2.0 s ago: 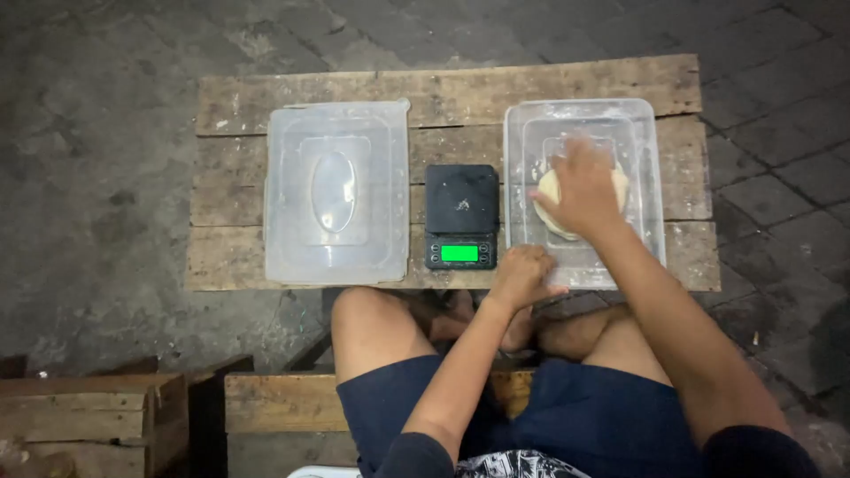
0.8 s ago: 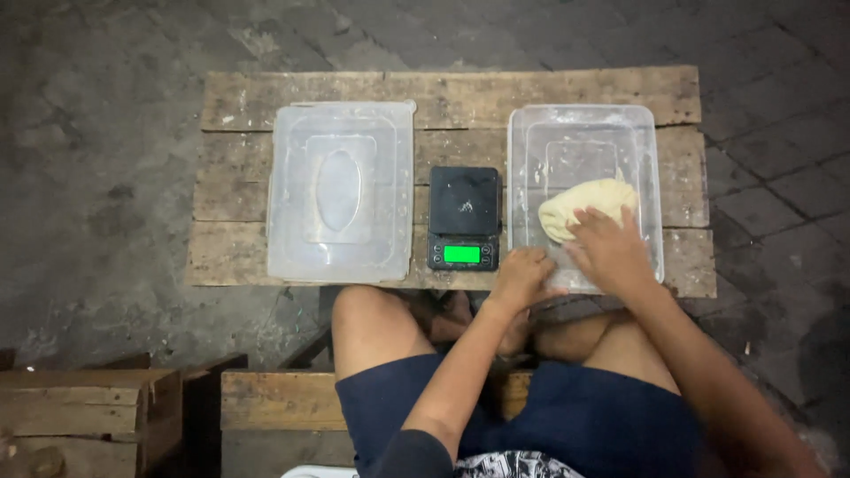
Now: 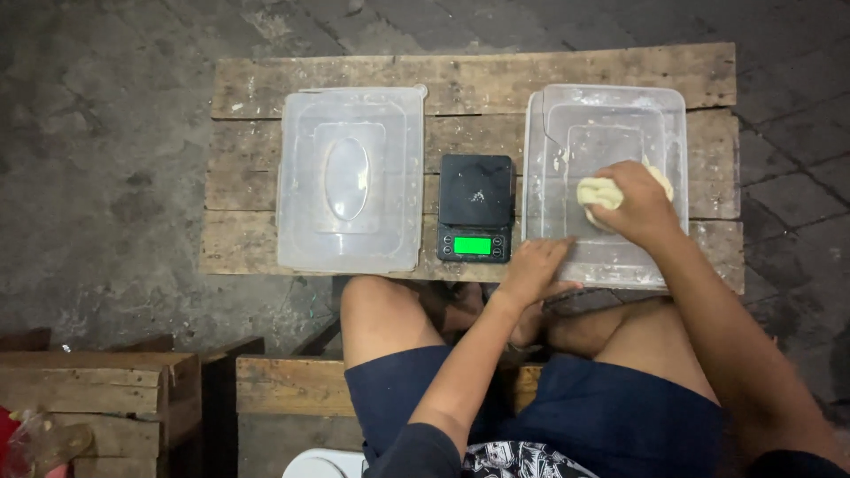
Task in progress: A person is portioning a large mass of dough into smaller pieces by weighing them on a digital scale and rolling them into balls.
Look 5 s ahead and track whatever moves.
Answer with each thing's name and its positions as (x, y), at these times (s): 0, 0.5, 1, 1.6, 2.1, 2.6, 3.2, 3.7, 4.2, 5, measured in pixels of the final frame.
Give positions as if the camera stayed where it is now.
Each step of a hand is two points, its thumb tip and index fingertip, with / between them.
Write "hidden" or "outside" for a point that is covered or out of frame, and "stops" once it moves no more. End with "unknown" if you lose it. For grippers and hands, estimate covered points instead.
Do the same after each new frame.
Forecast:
large mass of dough: (622, 194) (643, 213) (624, 207) (619, 209) (608, 207) (608, 209) (612, 210) (609, 209) (607, 207) (602, 206)
left hand: (580, 286)/(575, 240) (582, 285)/(572, 248) (584, 289)/(568, 262) (583, 286)/(568, 264) (585, 284)/(568, 262) (580, 282)/(563, 268) (581, 282)/(565, 266) (581, 283)/(565, 266) (578, 278)/(564, 264) (652, 253)/(674, 193)
right hand: (594, 205)/(596, 177) (643, 230)/(670, 207) (573, 193)/(597, 183) (566, 203)/(577, 177) (597, 142)/(602, 127) (565, 197)/(597, 158) (564, 202)/(581, 171) (583, 186)/(593, 165) (628, 152)/(633, 132) (653, 193)/(662, 185)

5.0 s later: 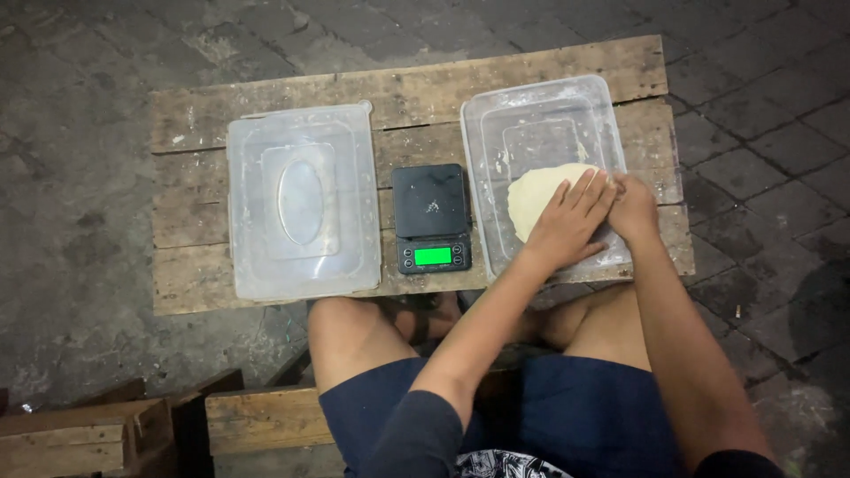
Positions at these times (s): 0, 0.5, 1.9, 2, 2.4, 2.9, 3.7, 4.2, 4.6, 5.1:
small piece of dough: hidden hidden hidden hidden (621, 234) (631, 241) (445, 278) (427, 202) (427, 212) (427, 212)
left hand: (603, 247)/(615, 188) (595, 242)/(610, 187) (597, 242)/(619, 196) (596, 242)/(619, 196) (595, 244)/(616, 192) (598, 225)/(606, 189) (438, 277)/(442, 274) (426, 211)/(420, 209) (408, 295)/(396, 274) unknown
right hand: (602, 187)/(610, 178) (617, 206)/(628, 195) (609, 211)/(621, 202) (609, 214)/(618, 207) (609, 235)/(620, 228) (631, 250)/(656, 225) (558, 281)/(578, 264) (553, 276)/(562, 260) (551, 280)/(563, 268) (538, 287)/(544, 283)

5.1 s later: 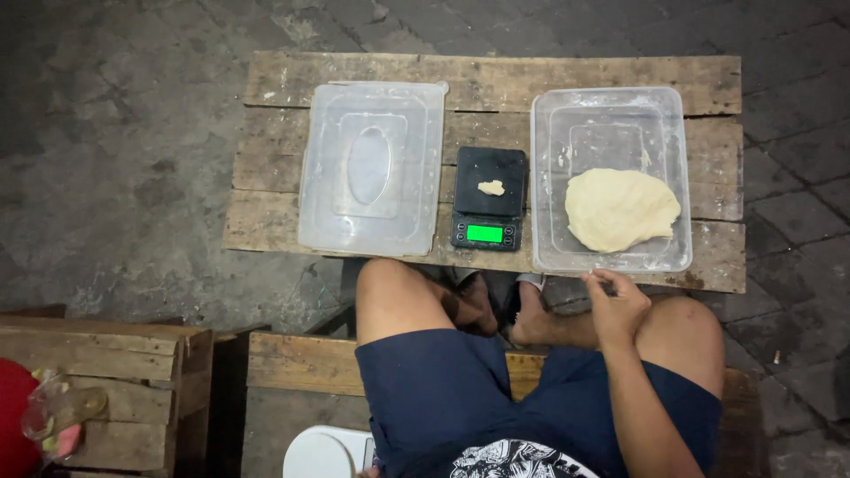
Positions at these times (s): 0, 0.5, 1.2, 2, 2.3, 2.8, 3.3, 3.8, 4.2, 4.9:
small piece of dough: (491, 189) (491, 189) (492, 187) (521, 306) (515, 281) (495, 197) (490, 191) stops
tiny scrap of dough: hidden hidden hidden hidden (565, 311) (599, 254) (596, 258) hidden hidden (543, 254)
right hand: (590, 273)/(597, 270) (555, 252)/(559, 239) (495, 194)/(496, 188) (529, 312)/(530, 312) (558, 312)/(563, 314) (603, 260)/(605, 252) (607, 256)/(597, 263) (555, 257)/(564, 257) (549, 255)/(559, 257) (557, 260)/(563, 264)

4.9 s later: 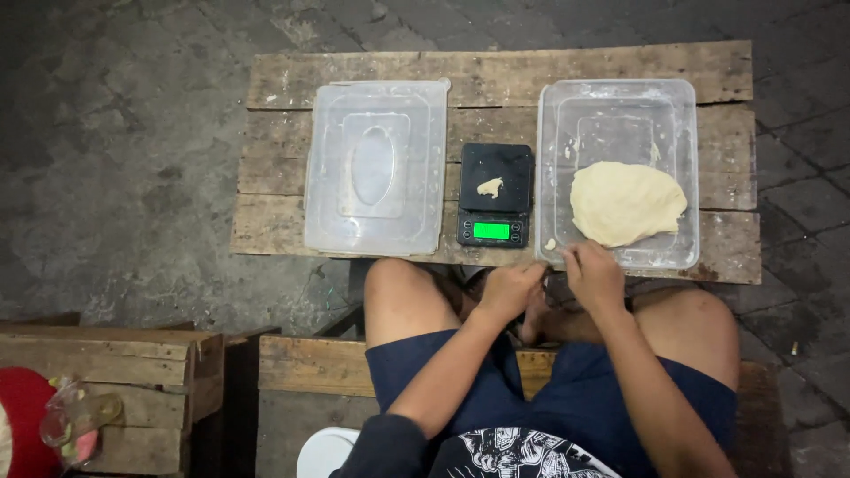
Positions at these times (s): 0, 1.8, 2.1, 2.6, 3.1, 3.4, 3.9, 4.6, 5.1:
small piece of dough: (490, 187) outside outside outside outside outside hidden hidden hidden
left hand: (543, 272)/(541, 271) (526, 453)/(582, 378) outside/(576, 422) outside/(597, 434) outside/(593, 474) outside outside outside (528, 431)/(563, 397)
right hand: (565, 254)/(572, 257) outside/(637, 373) outside/(611, 444) outside outside outside outside outside (517, 475)/(567, 434)

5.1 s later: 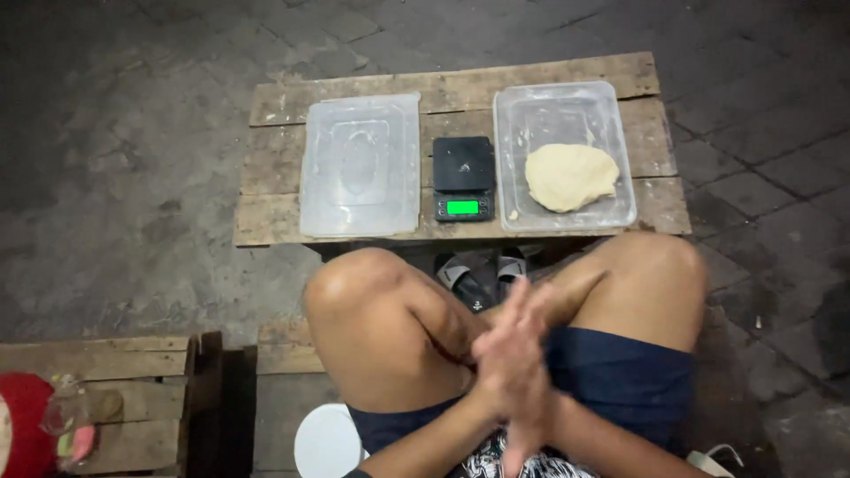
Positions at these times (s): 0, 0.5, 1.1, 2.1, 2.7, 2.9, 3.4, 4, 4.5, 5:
small piece of dough: hidden (514, 267) (500, 291) hidden (339, 191) (350, 191) (391, 200) (400, 203) stops
translucent plastic lid: (360, 165) (360, 165) (360, 165) (353, 157) (347, 146) (346, 146) (351, 144) (351, 144) (351, 147) (356, 150)
left hand: (488, 321)/(515, 295) (505, 239)/(537, 222) (495, 276)/(501, 276) (345, 186)/(345, 189) (346, 191)/(341, 186) (359, 189)/(352, 191) (392, 206)/(391, 198) (397, 210)/(397, 202) (366, 227)/(345, 188) (377, 225)/(346, 191)
right hand: (477, 338)/(512, 298) (507, 273)/(536, 212) (536, 252)/(534, 192) (382, 226)/(383, 224) (380, 216)/(380, 215) (383, 221)/(384, 219) (474, 255)/(471, 244) (484, 246)/(479, 236) (489, 244)/(486, 235) (470, 239)/(467, 226)

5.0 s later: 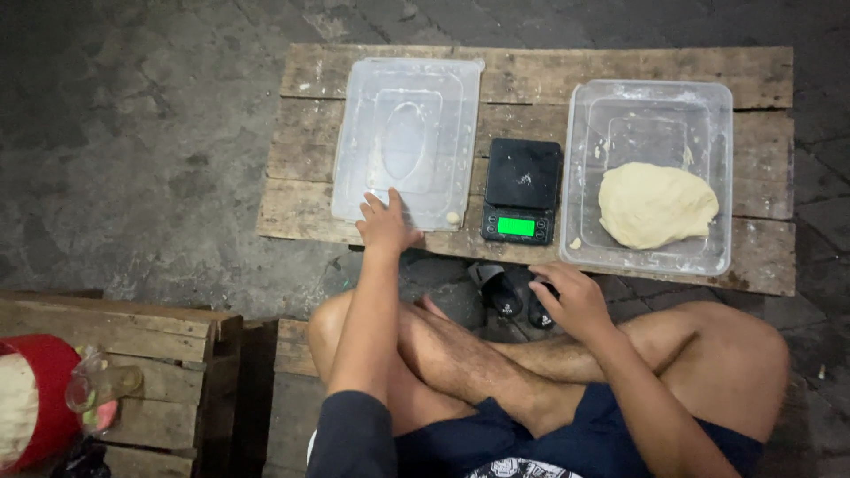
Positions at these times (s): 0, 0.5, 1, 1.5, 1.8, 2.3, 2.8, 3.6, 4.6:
small piece of dough: hidden hidden hidden hidden hidden hidden (713, 233) (729, 239) (575, 253)
left hand: (421, 237)/(390, 192) (452, 229)/(457, 209) (451, 227)/(448, 218) (453, 230)/(455, 214) (470, 227)/(473, 214) (678, 246)/(708, 220) (699, 241)/(726, 211) (694, 255)/(731, 200) (579, 260)/(578, 254)
right hand: (534, 283)/(533, 267) (631, 255)/(636, 243) (613, 259)/(615, 250) (640, 258)/(646, 244) (705, 245)/(715, 233) (694, 222)/(700, 233) (700, 227)/(701, 233) (735, 253)/(745, 240) (585, 265)/(589, 248)

